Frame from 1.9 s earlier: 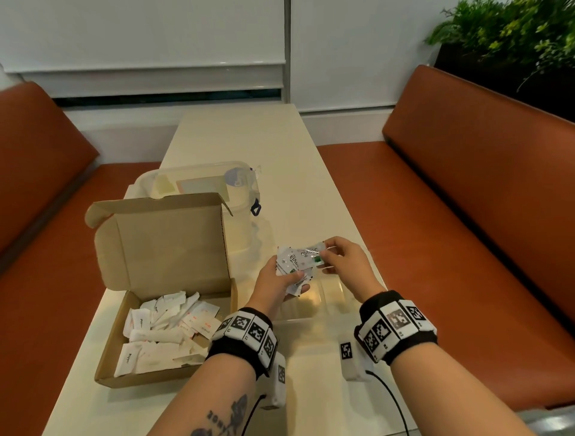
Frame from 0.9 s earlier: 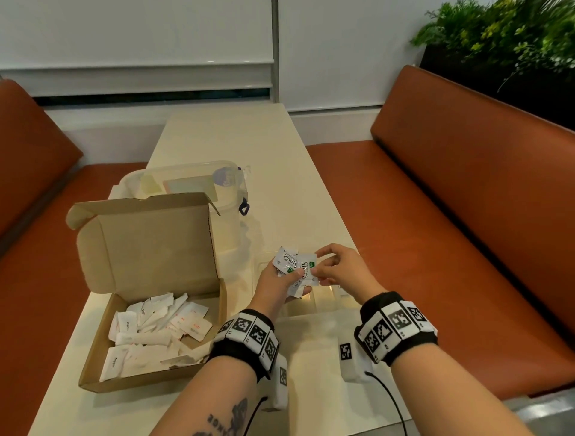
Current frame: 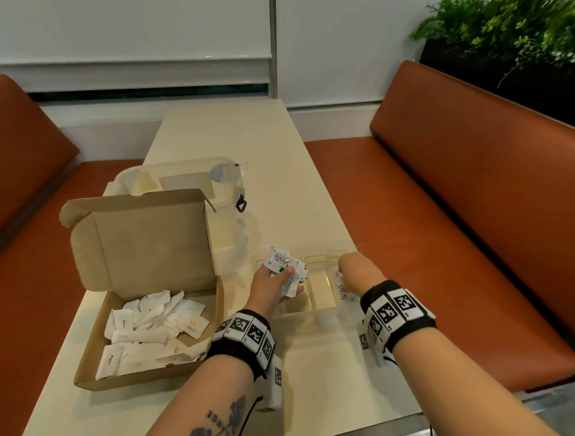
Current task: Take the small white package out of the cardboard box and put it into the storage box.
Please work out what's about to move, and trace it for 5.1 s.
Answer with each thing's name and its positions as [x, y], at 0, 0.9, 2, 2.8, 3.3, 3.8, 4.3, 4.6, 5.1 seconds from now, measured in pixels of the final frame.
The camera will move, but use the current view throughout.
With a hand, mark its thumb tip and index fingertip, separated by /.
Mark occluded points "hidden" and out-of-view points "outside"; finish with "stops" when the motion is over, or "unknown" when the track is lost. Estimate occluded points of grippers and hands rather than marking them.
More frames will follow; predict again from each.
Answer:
bunch of small white packets: [285, 269] [292, 278] [283, 267] [283, 271] [290, 276] [278, 268] [280, 267] [282, 266] [286, 268]
white and green Stevia packet: [279, 261] [282, 261] [309, 263] [341, 287] [342, 290] stops
white and green Stevia packet: hidden hidden [279, 258] [276, 261] [284, 264] [296, 245] [301, 270] [309, 269] [338, 261]
left hand: [293, 269]/[290, 260] [299, 272]/[295, 258] [295, 266]/[291, 258] [290, 269]/[284, 258] [298, 274]/[294, 261] [275, 260]/[280, 258] [289, 263]/[287, 257] stops
right hand: [349, 273]/[341, 269] [288, 256]/[294, 253] [313, 257]/[314, 254] [344, 269]/[338, 267] [290, 254]/[294, 251] [306, 243]/[303, 238] [317, 263]/[303, 257] [314, 262]/[316, 259] [341, 265]/[335, 253]

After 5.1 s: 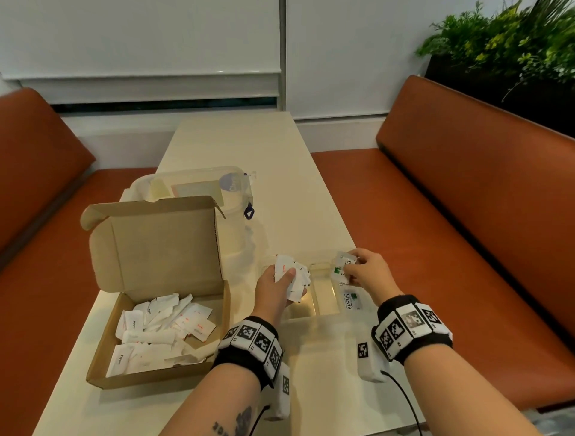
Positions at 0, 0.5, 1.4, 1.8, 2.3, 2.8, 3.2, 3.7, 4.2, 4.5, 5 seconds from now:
bunch of small white packets: [292, 274] [295, 273] [291, 272] [290, 274] [280, 284] [276, 280] [277, 275] [278, 273] [274, 270] [277, 271] [261, 268]
white and green Stevia packet: [342, 268] [318, 262] [343, 280] [341, 282] [344, 276] stops
small white paper packet: hidden hidden hidden hidden hidden hidden hidden [285, 264] [291, 254] [284, 263] [297, 274]
left hand: [292, 270]/[291, 266] [306, 273]/[300, 265] [295, 270]/[292, 265] [291, 270]/[291, 264] [274, 263]/[286, 265] [290, 293]/[285, 269] [290, 290]/[283, 266] [285, 277]/[284, 261] [282, 268]/[279, 259] [286, 272]/[282, 261] [270, 267]/[263, 259]
right hand: [346, 272]/[340, 261] [312, 260]/[315, 252] [355, 282]/[349, 283] [357, 283]/[349, 285] [280, 278]/[278, 264] [274, 283]/[277, 274] [290, 262]/[293, 267] [286, 269]/[291, 263] [289, 256]/[299, 257] [286, 259]/[290, 248] [310, 271]/[303, 269]

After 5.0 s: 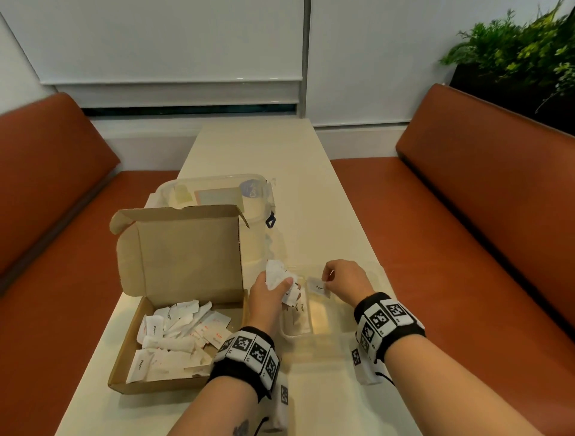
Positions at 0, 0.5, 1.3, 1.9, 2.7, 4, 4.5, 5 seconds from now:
small white paper packet: hidden hidden [294, 284] [313, 268] [316, 265] [316, 289] stops
left hand: [291, 278]/[284, 270] [292, 280]/[286, 268] [282, 268]/[290, 271] [283, 273]/[282, 266] [283, 276]/[281, 266] [294, 283]/[287, 268] [295, 285]/[288, 270] [296, 280]/[288, 266]
right hand: [331, 284]/[324, 282] [325, 278]/[323, 279] [295, 293]/[300, 278] [322, 269]/[321, 274] [324, 267]/[322, 265] [320, 274]/[316, 275] [320, 280]/[319, 281] [299, 278]/[298, 267]

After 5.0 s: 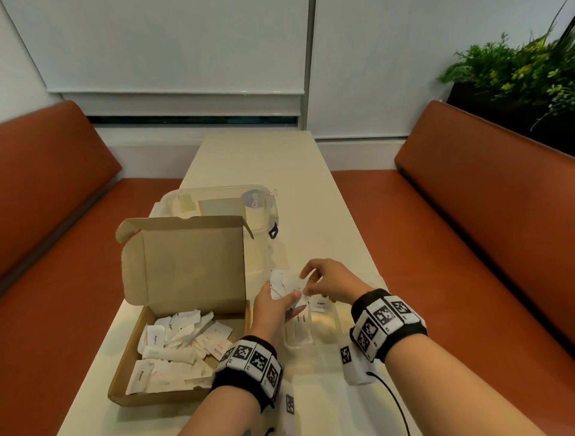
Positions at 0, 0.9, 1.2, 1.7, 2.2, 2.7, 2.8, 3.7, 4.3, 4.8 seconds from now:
small white paper packet: hidden [313, 294] [320, 293] [311, 296] [318, 305] [317, 307] [316, 307] [320, 305] [320, 305] hidden
small white paper packet: hidden hidden hidden hidden hidden hidden hidden [303, 294] [318, 289] [318, 307]
left hand: [299, 292]/[291, 277] [297, 289]/[294, 279] [307, 289]/[301, 279] [298, 288]/[290, 275] [290, 293]/[284, 282] [291, 295]/[285, 283] [290, 294]/[286, 283] [289, 282]/[287, 274] [292, 291]/[286, 280] [290, 294]/[284, 281]
right hand: [302, 289]/[300, 279] [317, 289]/[324, 289] [320, 283]/[331, 288] [313, 292]/[311, 288] [331, 292]/[323, 294] [325, 300]/[319, 302] [321, 303]/[319, 301] [313, 283]/[315, 284] [324, 292]/[323, 290] [327, 300]/[329, 296]

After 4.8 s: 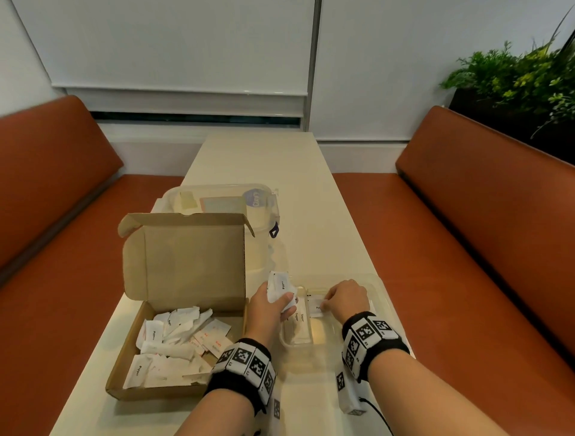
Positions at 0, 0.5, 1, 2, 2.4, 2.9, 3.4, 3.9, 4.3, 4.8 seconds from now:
bunch of small white packets: [281, 289] [282, 288] [292, 293] [279, 291] [281, 290] [280, 292] [282, 291] [284, 284] [291, 297] [293, 289]
small white paper packet: hidden hidden [298, 285] [320, 306] [316, 309] [315, 307] [315, 306] [318, 309] [321, 313] [321, 313]
small white paper packet: hidden hidden hidden hidden hidden hidden hidden hidden [299, 279] [316, 280]
left hand: [289, 293]/[284, 280] [290, 293]/[285, 279] [303, 293]/[300, 282] [286, 292]/[283, 283] [287, 293]/[284, 284] [288, 293]/[285, 285] [289, 295]/[285, 283] [292, 282]/[291, 275] [286, 278]/[294, 277] [302, 287]/[300, 277]
right hand: [326, 300]/[327, 296] [327, 301]/[325, 292] [300, 279]/[301, 276] [332, 304]/[327, 304] [327, 306]/[321, 308] [325, 303]/[322, 295] [320, 302]/[322, 297] [297, 286]/[296, 277] [297, 286]/[298, 286] [311, 283]/[315, 285]

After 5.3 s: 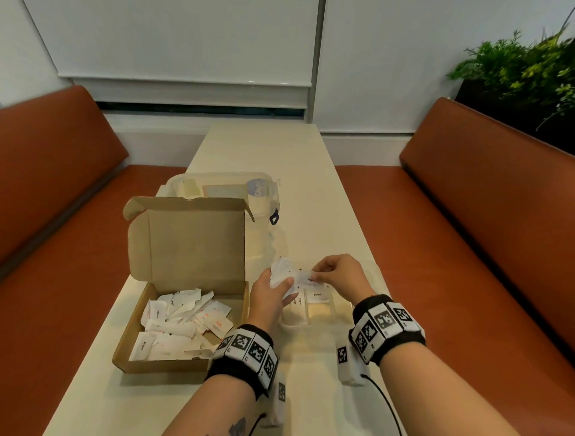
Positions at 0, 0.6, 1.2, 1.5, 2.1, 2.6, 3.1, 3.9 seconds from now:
bunch of small white packets: [283, 274] [278, 278] [288, 282] [299, 281] [295, 270] [305, 275] [289, 275] [292, 277]
small white paper packet: [310, 278] [315, 292] [318, 296] stops
small white paper packet: hidden hidden hidden [306, 270] [323, 270] [321, 272] [339, 279] hidden
left hand: [289, 277]/[279, 266] [283, 280]/[279, 270] [296, 284]/[288, 271] [308, 282]/[306, 271] [298, 268]/[289, 253] [311, 274]/[309, 262] [294, 275]/[290, 266] [298, 279]/[290, 261]
right hand: [311, 276]/[313, 274] [323, 289]/[320, 288] [300, 263]/[300, 265] [309, 259]/[308, 261] [332, 266]/[330, 263] [319, 269]/[323, 263] [348, 270]/[345, 273] [344, 268]/[337, 267]

